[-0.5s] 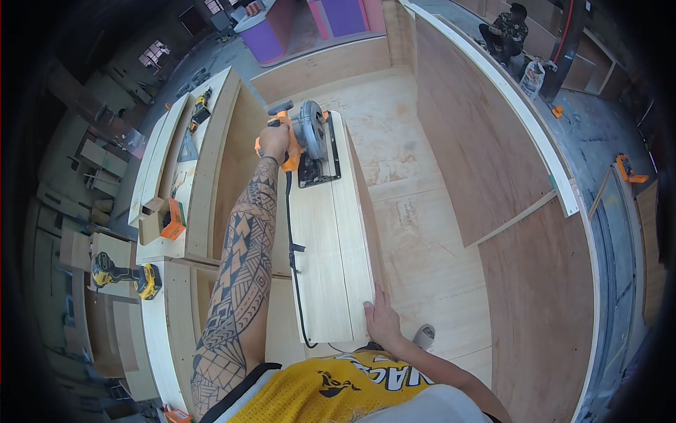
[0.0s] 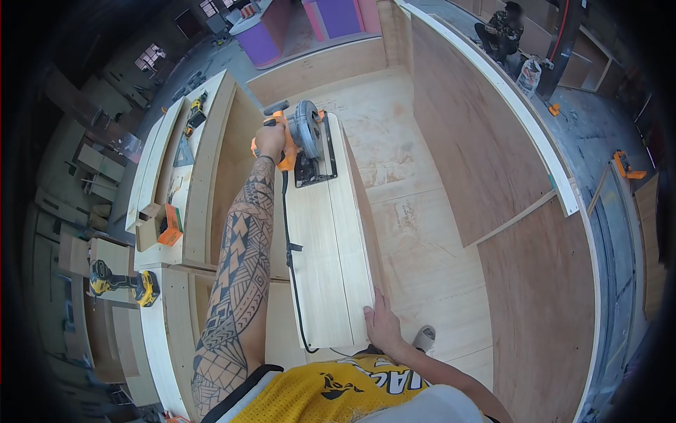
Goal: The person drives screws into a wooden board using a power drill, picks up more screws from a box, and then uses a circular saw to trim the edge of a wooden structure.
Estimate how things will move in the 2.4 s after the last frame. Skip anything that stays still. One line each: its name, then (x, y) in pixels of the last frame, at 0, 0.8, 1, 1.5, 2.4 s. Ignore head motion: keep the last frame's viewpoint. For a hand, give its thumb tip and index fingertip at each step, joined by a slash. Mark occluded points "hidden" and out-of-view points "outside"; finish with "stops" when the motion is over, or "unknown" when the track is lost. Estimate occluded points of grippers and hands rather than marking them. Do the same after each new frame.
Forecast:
right hand: (367, 308)/(379, 286) (368, 317)/(380, 296) (367, 318)/(380, 297) (368, 323)/(380, 302) (369, 328)/(381, 307)

